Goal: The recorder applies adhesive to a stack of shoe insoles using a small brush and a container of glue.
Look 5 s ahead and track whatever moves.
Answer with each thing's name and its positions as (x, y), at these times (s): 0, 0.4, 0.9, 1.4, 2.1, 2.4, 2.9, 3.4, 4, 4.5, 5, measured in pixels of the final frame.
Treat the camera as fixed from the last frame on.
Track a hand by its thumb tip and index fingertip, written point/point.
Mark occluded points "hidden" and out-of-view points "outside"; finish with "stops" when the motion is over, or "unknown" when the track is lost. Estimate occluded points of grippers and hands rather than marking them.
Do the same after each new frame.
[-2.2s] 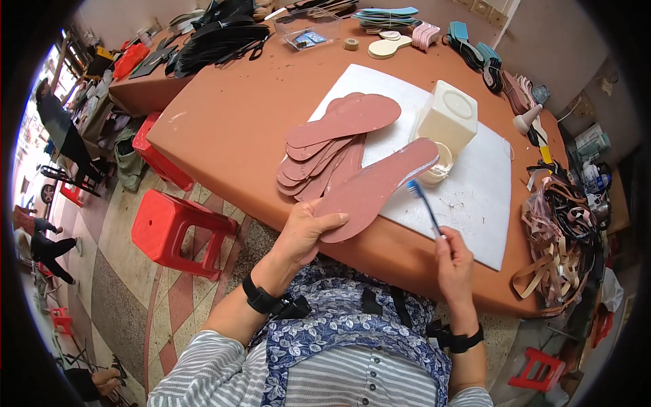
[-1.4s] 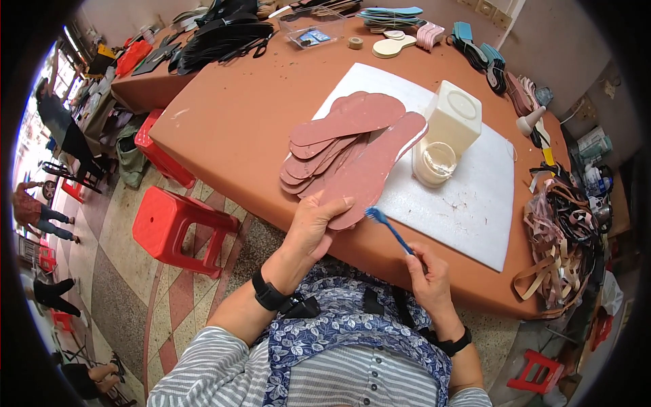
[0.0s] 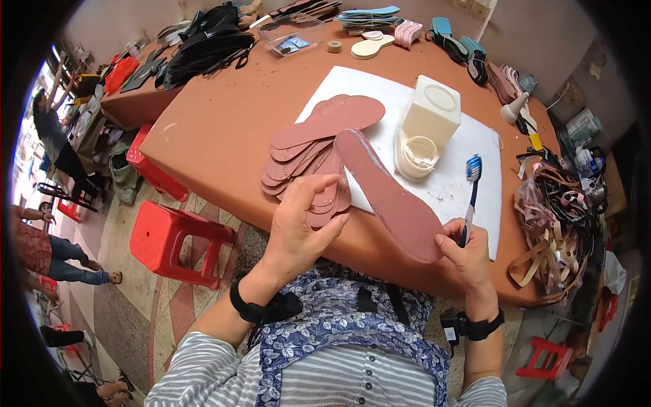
pink shoe insole: (387, 196) (372, 234) (371, 242) (361, 212) (357, 214) (356, 214) (366, 216) (367, 219) (366, 219) (355, 211) (355, 210)
blue and white toothbrush: (471, 207) (436, 220) (428, 223) (430, 215) (437, 204) (434, 201) (435, 191) (429, 187) (427, 190) (449, 180) (446, 173)
left hand: (341, 220)/(338, 181) (369, 235)/(383, 202) (371, 241)/(371, 235) (366, 217)/(361, 212) (357, 216)/(352, 212) (354, 215)/(350, 211) (369, 212)/(364, 211) (369, 211)/(361, 207) (369, 208)/(360, 205) (358, 198)/(350, 197) (358, 197)/(351, 196)
right hand: (438, 235)/(441, 238) (428, 245)/(433, 246) (424, 244)/(428, 240) (439, 241)/(443, 215) (445, 230)/(447, 207) (442, 228)/(442, 203) (438, 224)/(438, 204) (430, 219)/(433, 198) (425, 226)/(427, 206) (456, 198)/(457, 184) (454, 185)/(454, 173)

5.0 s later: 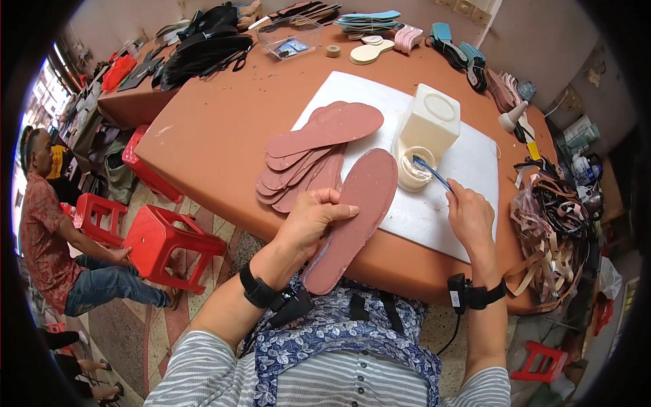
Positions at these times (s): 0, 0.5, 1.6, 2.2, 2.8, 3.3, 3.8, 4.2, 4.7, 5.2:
pink shoe insole: (353, 221) (352, 219) (359, 218) (365, 228) (360, 224) (357, 216) (355, 219) (355, 218) (350, 216) (350, 215)
blue and white toothbrush: (445, 183) (449, 187) (416, 219) (433, 190) (435, 210) (413, 243) (445, 191) (444, 192) (439, 204) (439, 203)
left hand: (356, 207)/(349, 206) (355, 205)/(348, 204) (360, 198)/(360, 200) (369, 216)/(364, 213) (365, 208)/(359, 208) (359, 197)/(352, 200) (355, 202)/(346, 204) (355, 202)/(346, 201) (348, 200)/(334, 199) (345, 200)/(331, 201)
right hand: (452, 195)/(452, 184) (456, 205)/(457, 192) (421, 245)/(422, 226) (435, 218)/(434, 203) (440, 232)/(439, 216) (422, 257)/(419, 242) (452, 214)/(453, 197) (447, 215)/(449, 197) (451, 234)/(461, 213) (543, 252)/(544, 247)

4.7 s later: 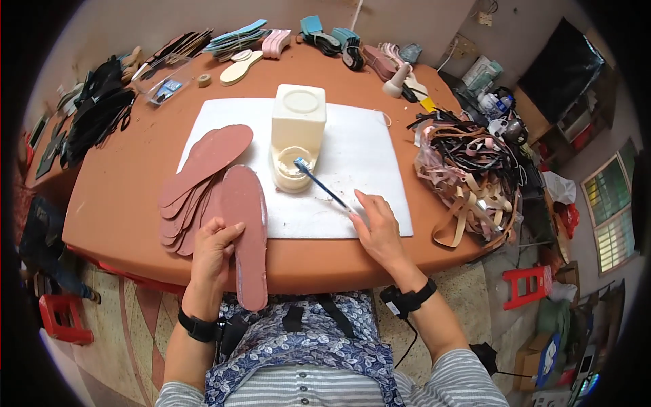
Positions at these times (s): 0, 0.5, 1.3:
right hand: (356, 217)/(359, 193) (465, 196)/(465, 191) (462, 161)/(461, 152)

